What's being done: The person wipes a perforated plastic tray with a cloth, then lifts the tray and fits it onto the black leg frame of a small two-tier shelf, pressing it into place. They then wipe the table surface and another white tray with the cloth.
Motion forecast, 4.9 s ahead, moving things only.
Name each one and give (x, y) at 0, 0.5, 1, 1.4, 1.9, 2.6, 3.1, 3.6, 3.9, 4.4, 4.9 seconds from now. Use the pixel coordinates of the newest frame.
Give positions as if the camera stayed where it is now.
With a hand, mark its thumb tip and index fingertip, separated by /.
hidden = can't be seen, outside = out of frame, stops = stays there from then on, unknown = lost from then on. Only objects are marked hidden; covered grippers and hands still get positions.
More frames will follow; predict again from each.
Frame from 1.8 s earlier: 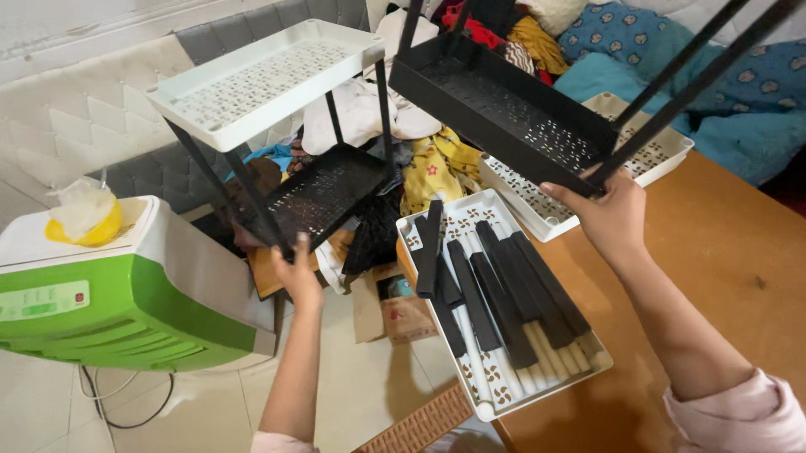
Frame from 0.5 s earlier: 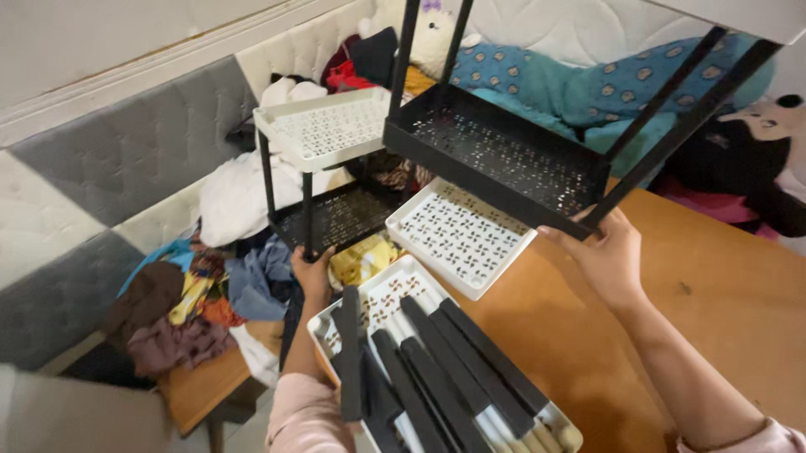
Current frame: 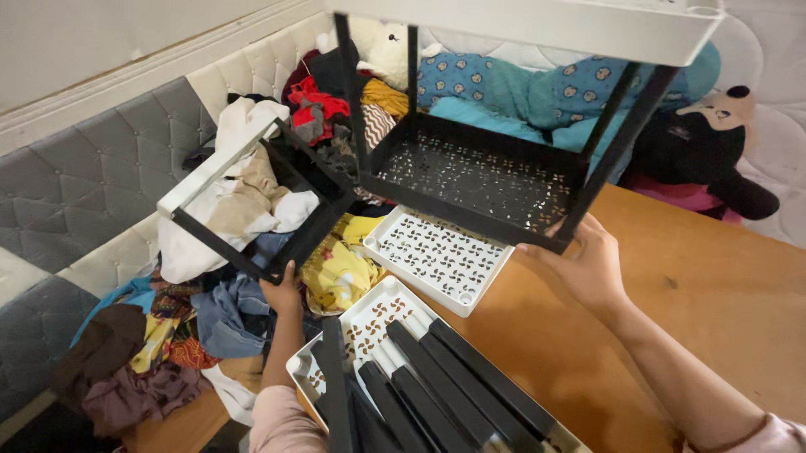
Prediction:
two-tier black and white shelf: (262, 201) (281, 205) (286, 183) (288, 188) (296, 204) (306, 230) (245, 352) (234, 427) (215, 421) (227, 414) outside
two-tier black and white shelf: (497, 126) (480, 133) (479, 134) (478, 139) (484, 135) (480, 145) (489, 169) (490, 174) (495, 186) (495, 184) (438, 212)
left hand: (293, 250)/(271, 256) (312, 268)/(273, 271) (280, 254)/(276, 250) (292, 259)/(287, 252) (299, 262)/(270, 258) (291, 249)/(297, 262) (239, 361)/(246, 371) (267, 413)/(271, 414) (230, 416)/(264, 409) (237, 377)/(261, 376) outside
right hand: (524, 249)/(547, 239) (519, 253)/(540, 242) (518, 255)/(536, 238) (520, 255)/(538, 241) (521, 255)/(545, 245) (527, 248)/(546, 238) (536, 245)/(561, 239) (540, 239)/(556, 237) (531, 241)/(544, 243) (519, 239)/(531, 240) (479, 248)/(491, 244)

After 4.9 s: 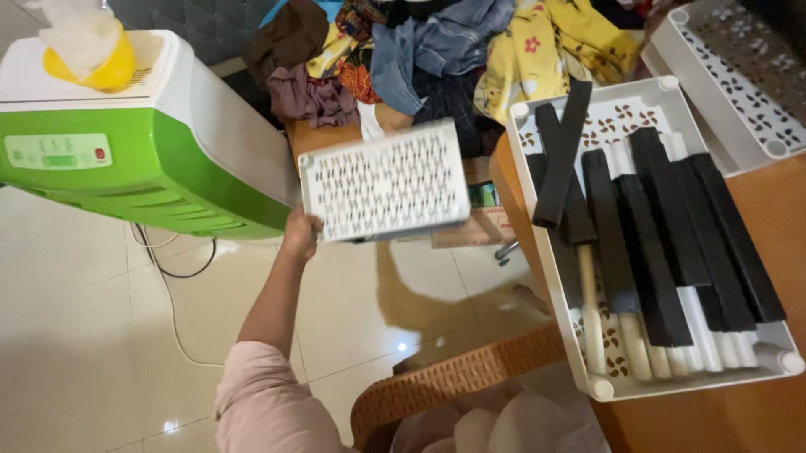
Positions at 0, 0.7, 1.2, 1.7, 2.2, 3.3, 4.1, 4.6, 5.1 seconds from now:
two-tier black and white shelf: (384, 184) (392, 287) (417, 279) (391, 300) (391, 300) (391, 300) hidden hidden hidden
two-tier black and white shelf: (744, 39) (592, 41) (476, 97) (422, 129) (354, 84) (394, 233) (429, 266) (431, 279) (431, 279)
left hand: (318, 216)/(322, 201) (338, 303)/(346, 297) (381, 292)/(387, 287) (361, 216)/(341, 213) outside (319, 231)/(324, 219) (347, 282)/(339, 249) (358, 258)/(319, 226) (471, 210)/(449, 156)
right hand: (748, 117)/(761, 122) (686, 151)/(704, 144) (589, 235)/(632, 217) (549, 269)/(581, 247) (542, 257)/(571, 242) (467, 144)/(470, 119) (472, 146)/(471, 115) (482, 138)/(472, 110) (594, 183)/(589, 113)

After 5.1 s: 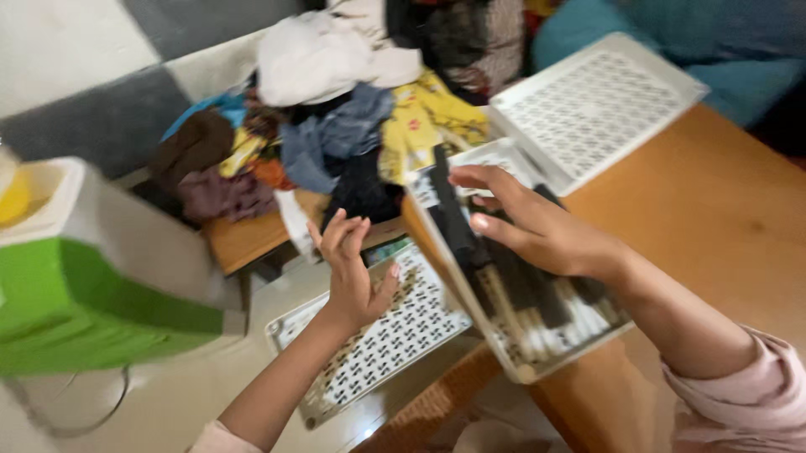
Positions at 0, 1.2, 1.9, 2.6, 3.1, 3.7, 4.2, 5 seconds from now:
maroon striped cloth: hidden outside outside outside outside outside outside (792, 427)
white perforated plastic tray: (596, 111) (596, 111) (596, 111) (596, 111) (596, 111) (596, 111) (596, 111) (553, 99)
left hand: (396, 264)/(366, 222) outside (805, 362)/outside (705, 323)/(725, 275) (706, 318)/(722, 275) (704, 314)/(717, 271) (708, 307)/(723, 255) (559, 140)/(560, 116)
right hand: (476, 220)/(460, 172) outside outside outside outside outside (736, 452)/(749, 413) (739, 452)/(731, 412)

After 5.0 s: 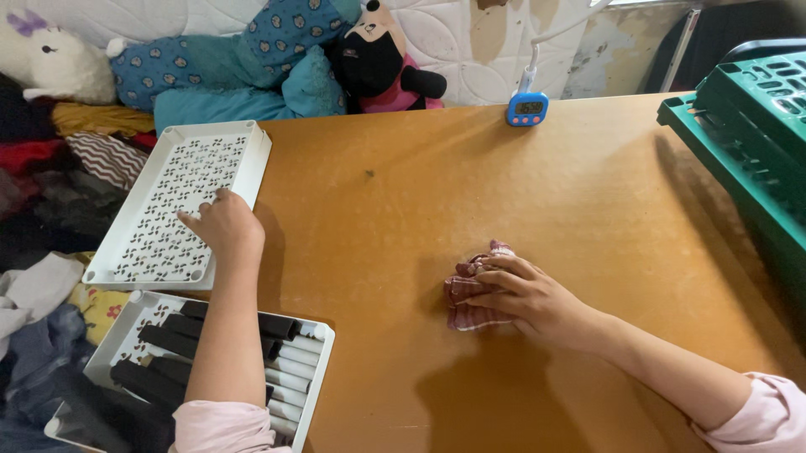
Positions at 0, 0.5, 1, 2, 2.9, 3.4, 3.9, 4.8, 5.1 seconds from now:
maroon striped cloth: (479, 289) (480, 290) (559, 219) (551, 247) (533, 264) (528, 268) (526, 261) (530, 266) (530, 268)
white perforated plastic tray: (180, 205) (203, 192) (392, 145) (501, 279) (504, 304) (506, 300) (506, 291) (509, 305) (507, 306)
left hand: (239, 215)/(220, 199) (242, 197)/(241, 177) (375, 221)/(402, 197) (461, 357)/(511, 335) (391, 226)/(377, 186) (417, 245)/(403, 208) (417, 240)/(408, 220) (417, 257)/(409, 232) (417, 257)/(408, 228)
right hand: (499, 315)/(468, 301) (493, 316)/(466, 299) (589, 245)/(570, 211) (587, 261)/(550, 231) (549, 301)/(514, 258) (527, 321)/(508, 253) (525, 293)/(516, 249) (538, 303)/(522, 258) (536, 304)/(521, 257)

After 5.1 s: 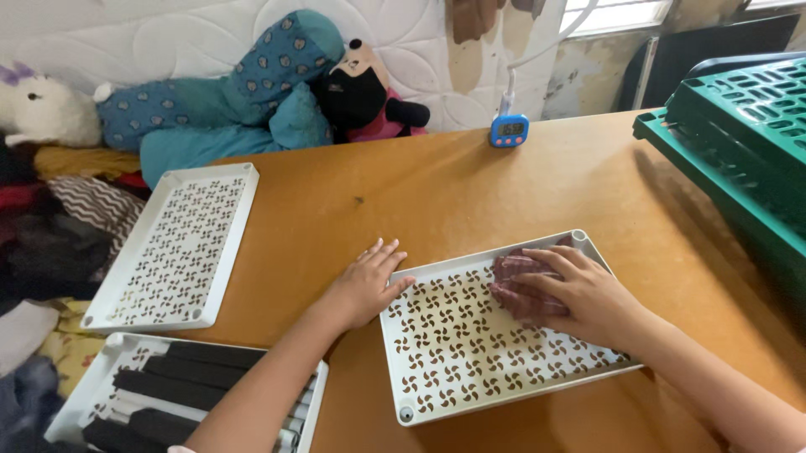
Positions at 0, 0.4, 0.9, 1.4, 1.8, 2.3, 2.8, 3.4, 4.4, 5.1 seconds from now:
maroon striped cloth: (526, 284) (528, 294) (533, 292) (529, 287) (528, 284) (527, 287) (515, 290) stops
white perforated plastic tray: (506, 326) (507, 335) (511, 334) (509, 329) (511, 326) (511, 331) (506, 334) (507, 337) (510, 342) (513, 335)
left hand: (411, 282)/(400, 254) (412, 292)/(400, 260) (413, 282)/(411, 255) (413, 277)/(418, 251) (412, 275)/(416, 251) (413, 281)/(417, 261) (414, 286)/(418, 264) (412, 289)/(415, 266) (412, 293)/(419, 272) (413, 296)/(420, 278)
right hand: (535, 322)/(516, 275) (535, 328)/(516, 283) (536, 330)/(520, 282) (538, 322)/(517, 278) (536, 321)/(518, 276) (539, 323)/(515, 278) (516, 313)/(510, 277) (514, 315)/(511, 283) (527, 312)/(505, 288) (524, 309)/(505, 286)

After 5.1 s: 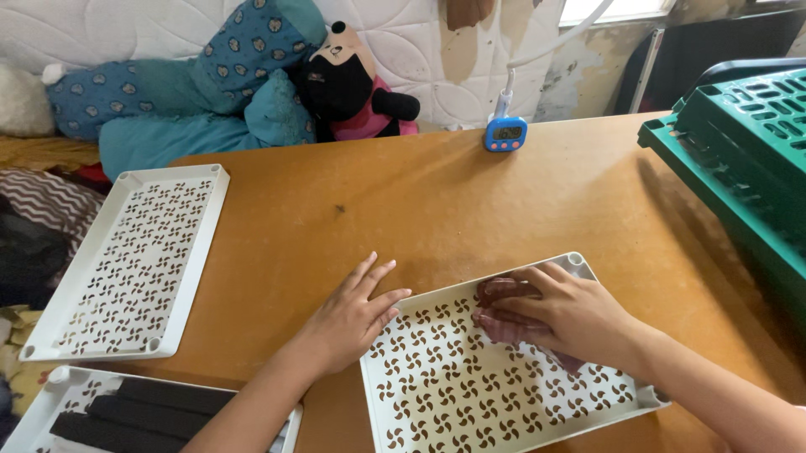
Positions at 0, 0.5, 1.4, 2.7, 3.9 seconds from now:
maroon striped cloth: (510, 313) (508, 310) (489, 332) (489, 332) (411, 357)
left hand: (398, 313)/(406, 291) (400, 312)/(406, 290) (399, 311)/(404, 283) (404, 313)/(404, 262) (385, 309)/(418, 284)
right hand: (517, 331)/(496, 304) (533, 339)/(481, 319) (522, 364)/(475, 341) (527, 356)/(471, 345) (445, 363)/(405, 380)

